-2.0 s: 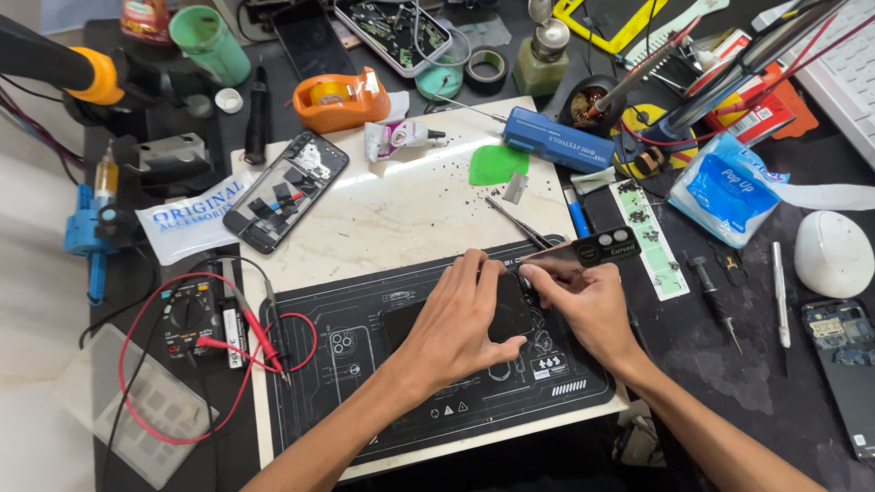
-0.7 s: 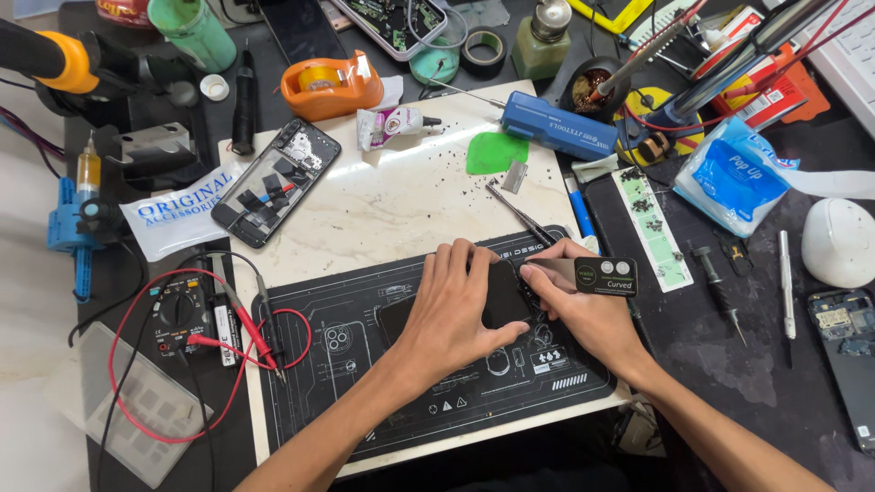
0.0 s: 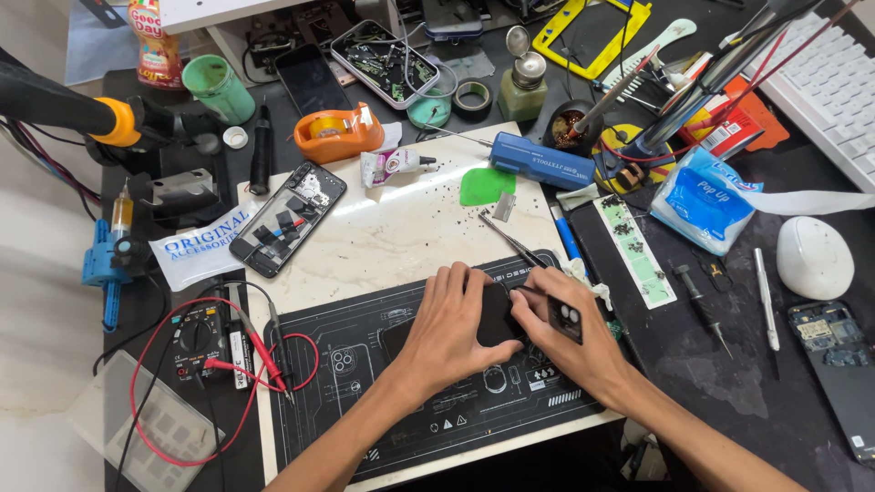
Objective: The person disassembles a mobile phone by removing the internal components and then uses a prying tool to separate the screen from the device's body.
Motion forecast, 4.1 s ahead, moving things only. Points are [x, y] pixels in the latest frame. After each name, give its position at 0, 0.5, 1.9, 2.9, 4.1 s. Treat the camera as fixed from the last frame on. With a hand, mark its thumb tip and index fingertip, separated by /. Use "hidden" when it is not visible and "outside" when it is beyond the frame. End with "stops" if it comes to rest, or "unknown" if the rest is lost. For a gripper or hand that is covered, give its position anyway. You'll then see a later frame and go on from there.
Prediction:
thin black prying card: [551, 313] [539, 320] [544, 322] [531, 316] [521, 297]
right hand: [515, 299]/[535, 304] [511, 307]/[520, 303] [508, 300]/[524, 305] [506, 299]/[516, 297] [496, 283]/[503, 279]

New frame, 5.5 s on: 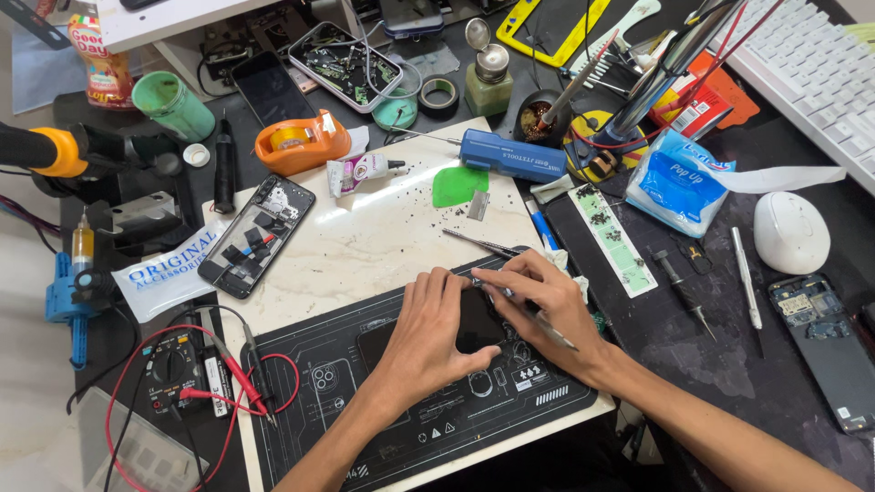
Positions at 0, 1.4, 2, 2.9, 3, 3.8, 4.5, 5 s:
thin black prying card: [530, 313] [540, 304] [544, 303] [537, 315] [538, 312] [546, 302] [550, 295] [551, 295]
right hand: [491, 297]/[476, 274] [494, 290]/[484, 267] [505, 288]/[494, 258] [502, 295]/[491, 269] stops

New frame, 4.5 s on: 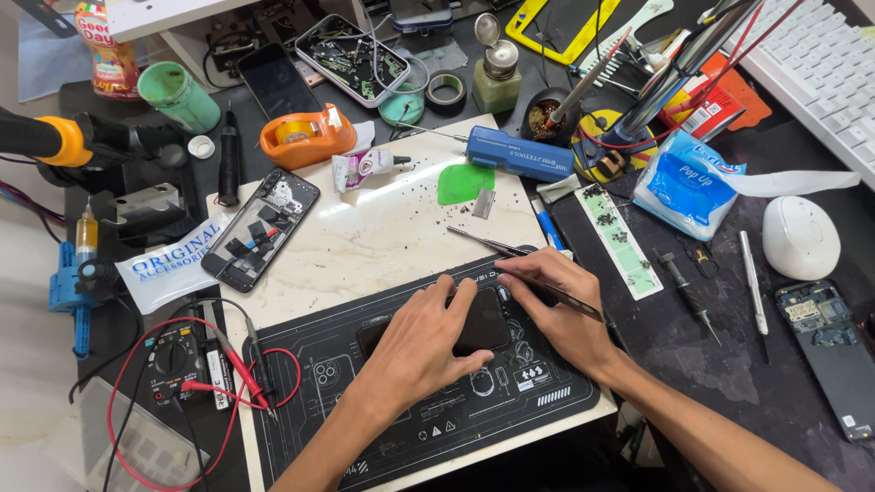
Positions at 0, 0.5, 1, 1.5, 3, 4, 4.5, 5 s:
black smartphone: [435, 329] [436, 328] [435, 336] [435, 337] [436, 306] stops
thin black prying card: [554, 292] [554, 293] [555, 294] [564, 288] [571, 301] [558, 318] [533, 311] [464, 265]
left hand: [486, 361]/[468, 286] [486, 361]/[467, 284] [488, 370]/[468, 286] [479, 380]/[471, 299] [478, 383]/[446, 266] [487, 376]/[412, 261] [486, 377]/[413, 264] [487, 375]/[410, 280]
right hand: [503, 284]/[500, 265] [504, 284]/[500, 266] [505, 285]/[500, 266] [510, 285]/[503, 274] [515, 312]/[515, 303] [509, 318]/[506, 309] [488, 304]/[490, 299] [428, 266]/[429, 262]

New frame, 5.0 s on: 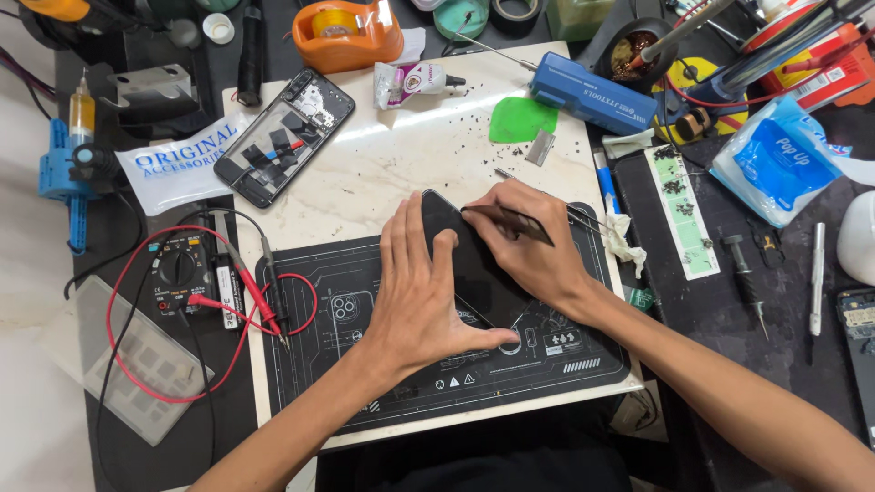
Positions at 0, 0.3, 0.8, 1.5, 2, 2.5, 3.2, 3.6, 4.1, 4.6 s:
thin black prying card: [510, 221] [541, 245] [583, 292] [492, 212] [592, 292] [585, 283] [612, 289] [606, 292] [577, 289] [513, 236]
left hand: [517, 343]/[446, 230] [515, 342]/[444, 235] [511, 347]/[448, 251] [513, 347]/[444, 250] [514, 346]/[444, 248] [516, 349]/[449, 253] [515, 344]/[449, 253] [515, 344]/[450, 249] [513, 343]/[447, 251] [516, 343]/[445, 244]
right hand: [469, 218]/[470, 213] [496, 241]/[497, 234] [533, 277]/[538, 273] [454, 212]/[461, 206] [545, 286]/[546, 279] [534, 274]/[535, 268] [552, 287]/[555, 287] [551, 287]/[553, 285] [532, 276]/[537, 272] [475, 231]/[485, 228]

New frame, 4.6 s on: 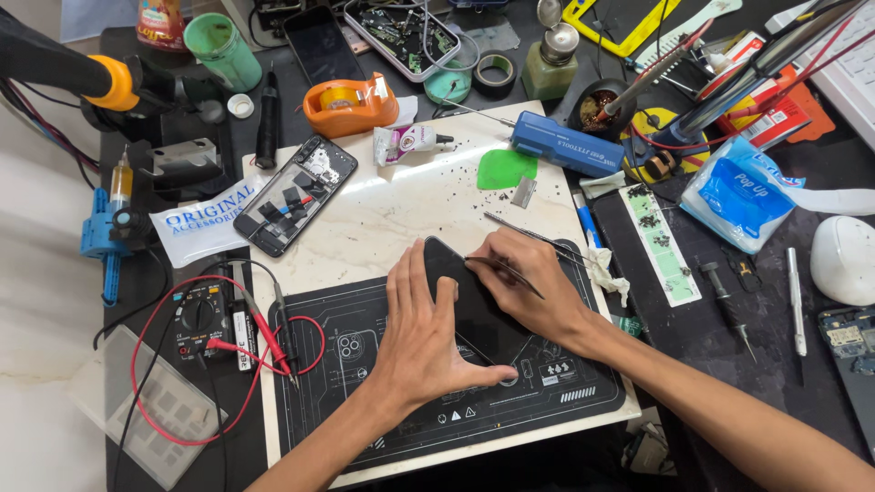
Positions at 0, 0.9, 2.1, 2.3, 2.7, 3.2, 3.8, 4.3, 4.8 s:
thin black prying card: [507, 273] [541, 292] [500, 263] [532, 290] [570, 319] [514, 278] [553, 308] [518, 281] [592, 329]
right hand: [472, 269]/[481, 266] [498, 285]/[504, 284] [465, 263]/[472, 259] [498, 289]/[500, 282] [528, 310]/[532, 311] [478, 274]/[487, 270] [514, 300]/[519, 296] [485, 280]/[491, 274] [548, 322]/[553, 320]

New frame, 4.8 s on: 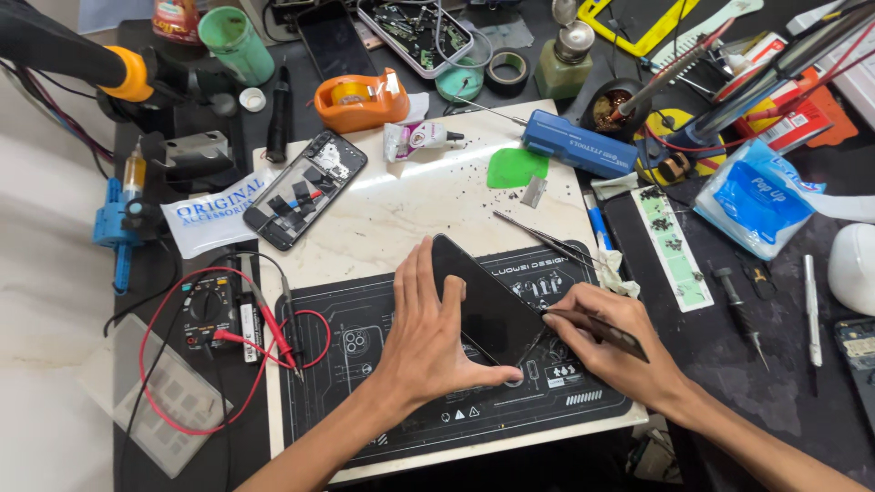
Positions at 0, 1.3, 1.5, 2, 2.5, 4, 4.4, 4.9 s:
black smartphone: [480, 302] [461, 312] [454, 318] [463, 322] [466, 319] stops
thin black prying card: [599, 331] [621, 327] [622, 327] [616, 323] [587, 298] [569, 291] [555, 299] [555, 292]
left hand: [519, 381]/[454, 291] [482, 363]/[493, 285] [485, 358]/[468, 274] [499, 359]/[468, 282] [514, 352]/[478, 282] [515, 341]/[479, 270] stops
right hand: [553, 323]/[559, 321] [557, 315]/[561, 312] [558, 312]/[561, 310] [557, 311]/[558, 303] [527, 290]/[535, 287] [520, 286]/[521, 287] [514, 286]/[514, 279] [513, 280]/[515, 278]

